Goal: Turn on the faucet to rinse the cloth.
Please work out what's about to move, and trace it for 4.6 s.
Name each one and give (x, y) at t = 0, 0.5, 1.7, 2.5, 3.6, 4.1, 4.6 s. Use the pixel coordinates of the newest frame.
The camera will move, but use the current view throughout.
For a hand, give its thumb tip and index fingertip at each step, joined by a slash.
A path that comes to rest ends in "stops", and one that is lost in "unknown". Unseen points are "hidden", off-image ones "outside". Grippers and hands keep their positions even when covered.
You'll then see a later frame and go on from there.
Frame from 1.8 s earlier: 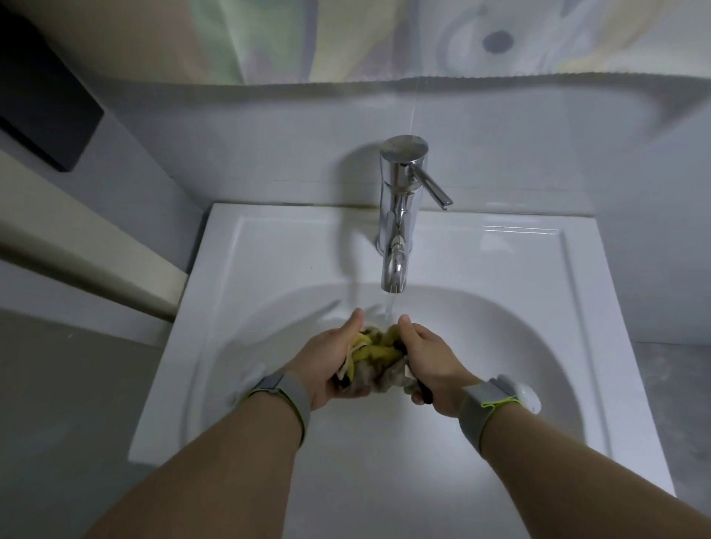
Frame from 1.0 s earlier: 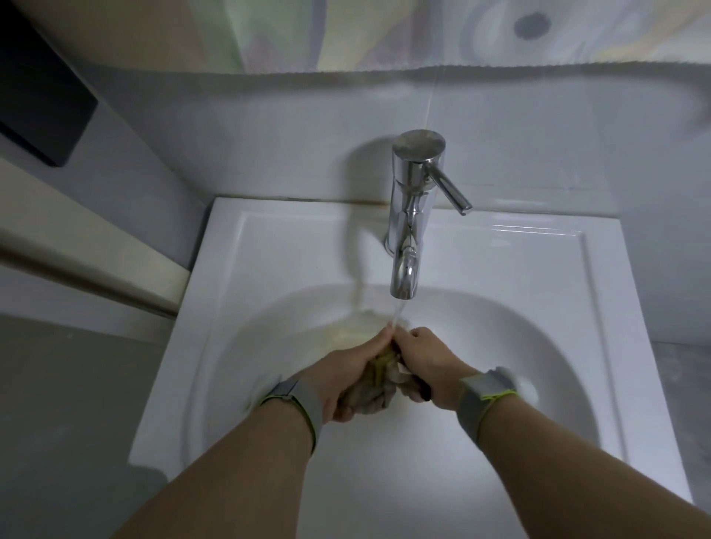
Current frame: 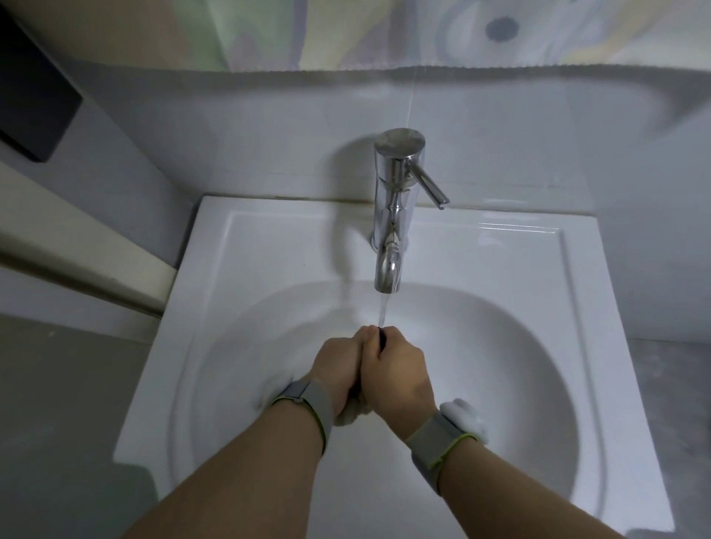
striped yellow, navy and beige cloth: (353, 405) (377, 373) (381, 378) (369, 370) (370, 381) (363, 361) (358, 402)
left hand: (369, 330)/(384, 362) (377, 340)/(388, 350) (359, 321)/(381, 338) (359, 366)/(352, 372) (377, 317)/(391, 349) (364, 358)/(366, 356) (368, 331)/(377, 348)
right hand: (374, 322)/(368, 341) (380, 354)/(384, 354) (379, 314)/(374, 338) (384, 351)/(382, 338) (386, 313)/(371, 340) (400, 326)/(387, 321) (375, 321)/(367, 345)

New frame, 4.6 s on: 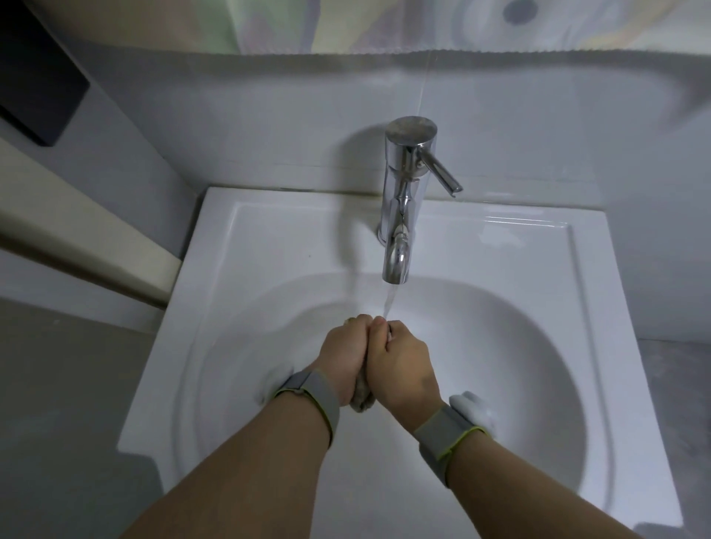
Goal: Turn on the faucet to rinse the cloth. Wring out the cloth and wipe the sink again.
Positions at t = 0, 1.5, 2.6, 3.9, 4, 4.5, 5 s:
striped yellow, navy and beige cloth: (363, 395) (397, 341) (363, 405) (376, 382) (379, 383) (353, 410) (366, 433)
left hand: (373, 324)/(383, 341) (382, 277)/(393, 307) (382, 366)/(384, 363) (425, 457)/(373, 358) (417, 443)/(375, 368) (365, 438)/(359, 425) (389, 418)/(383, 411)
right hand: (381, 313)/(372, 338) (471, 167)/(435, 223) (352, 479)/(371, 315) (381, 411)/(376, 380) (389, 413)/(375, 387) (416, 446)/(376, 370) (409, 390)/(377, 363)

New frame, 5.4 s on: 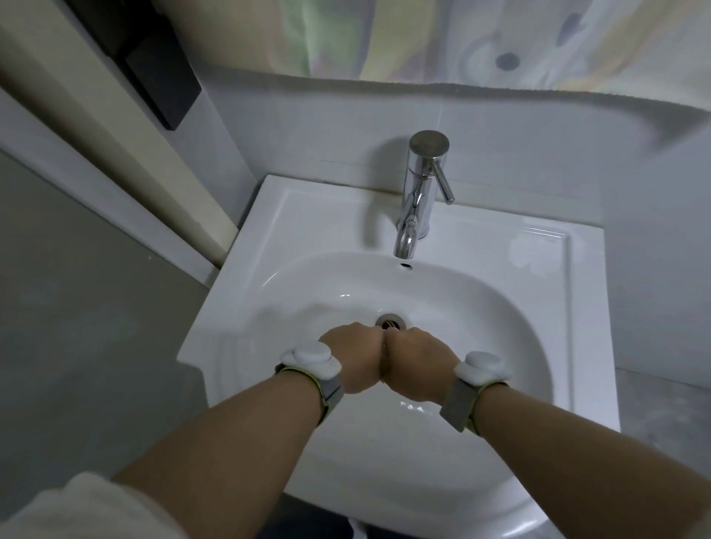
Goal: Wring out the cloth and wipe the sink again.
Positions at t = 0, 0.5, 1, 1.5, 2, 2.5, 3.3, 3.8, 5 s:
striped yellow, navy and beige cloth: (384, 360) (390, 363) (377, 366) (380, 379) (394, 369) (378, 333) (396, 350) (391, 357) (390, 323)
left hand: (377, 356)/(376, 352) (357, 352)/(369, 348) (391, 394)/(387, 388) (378, 375)/(380, 382) (377, 364)/(382, 356) (370, 365)/(364, 359) (387, 376)/(375, 384) (378, 363)/(379, 358) (383, 345)/(365, 330)
right hand: (389, 356)/(392, 356) (373, 383)/(379, 381) (404, 360)/(381, 319) (412, 374)/(403, 364) (401, 376)/(402, 377) (410, 372)/(392, 312) (412, 358)/(410, 348) (399, 353)/(392, 352) (398, 324)/(411, 300)

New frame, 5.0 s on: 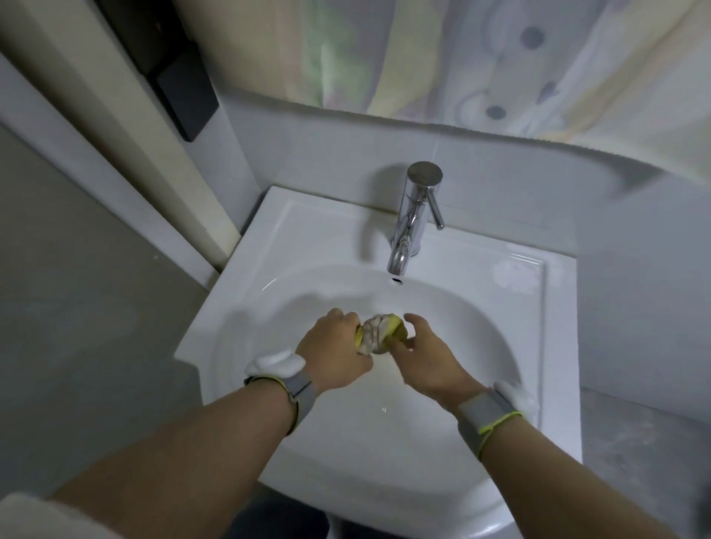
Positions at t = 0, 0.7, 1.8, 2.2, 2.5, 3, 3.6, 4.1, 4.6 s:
striped yellow, navy and beige cloth: (380, 333) (389, 389) (385, 371) (383, 378) (385, 355) (378, 358) (335, 344) (330, 321) (324, 326)
left hand: (372, 354)/(356, 339) (361, 334)/(364, 342) (361, 337)/(359, 351) (326, 304)/(330, 288) (354, 353)/(348, 320) (354, 314)/(354, 316) (308, 322)/(303, 311) (302, 309)/(300, 303) (300, 312)/(300, 306)
right hand: (387, 335)/(400, 314) (410, 395)/(401, 353) (423, 346)/(413, 359) (459, 338)/(439, 326) (417, 362)/(423, 374) (422, 314)/(420, 320) (369, 336)/(378, 330) (318, 332)/(340, 319) (300, 333)/(313, 305)

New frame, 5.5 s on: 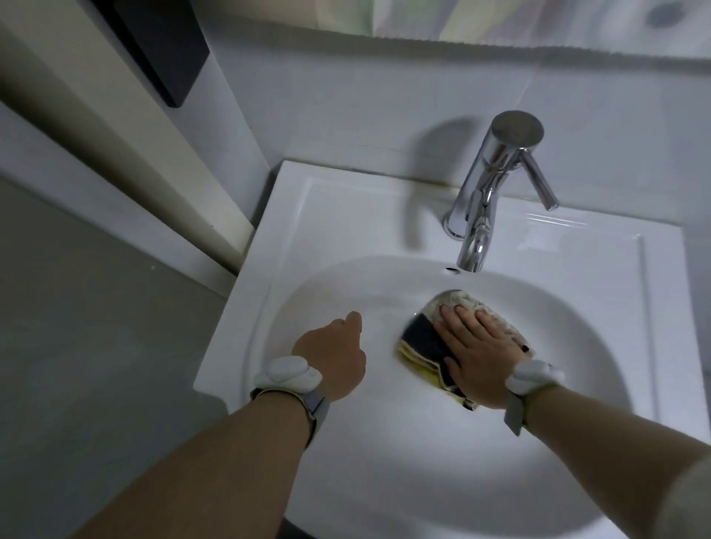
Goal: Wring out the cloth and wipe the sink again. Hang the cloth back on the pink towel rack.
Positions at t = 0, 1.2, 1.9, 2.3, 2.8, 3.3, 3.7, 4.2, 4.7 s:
striped yellow, navy and beige cloth: (450, 342) (382, 403) (391, 423) (431, 442) (500, 461) (508, 499) outside outside hidden
left hand: (356, 336)/(353, 324) (322, 361)/(323, 349) (329, 378)/(327, 366) (360, 397)/(359, 383) (386, 410)/(382, 392) (428, 431)/(408, 396) outside/(567, 482) outside unknown
right hand: (448, 358)/(447, 329) (372, 421)/(365, 374) (383, 444)/(372, 400) (427, 471)/(411, 433) (471, 493)/(464, 455) (517, 477)/(536, 514) outside/(596, 514) unknown

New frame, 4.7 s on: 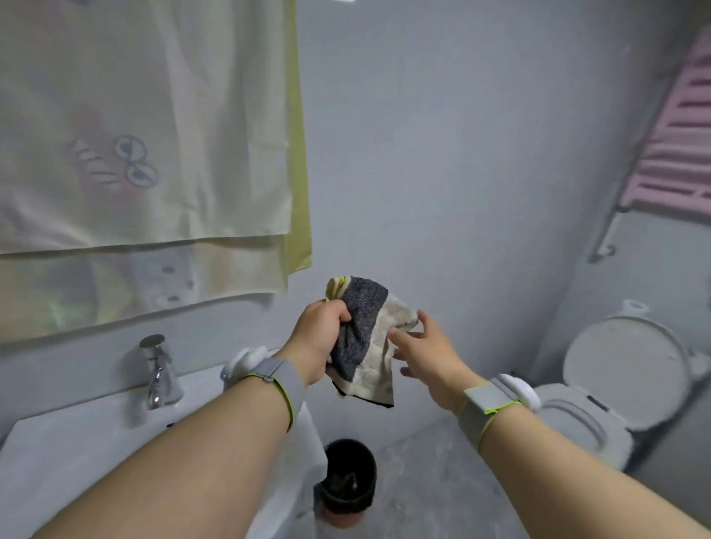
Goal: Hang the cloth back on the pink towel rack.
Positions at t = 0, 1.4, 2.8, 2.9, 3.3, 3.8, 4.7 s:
striped yellow, navy and beige cloth: (364, 339) (692, 239) (710, 154) outside outside outside outside
left hand: (346, 316)/(347, 316) (664, 231)/(661, 223) outside outside outside outside outside
right hand: (390, 328)/(414, 307) outside outside outside outside outside outside

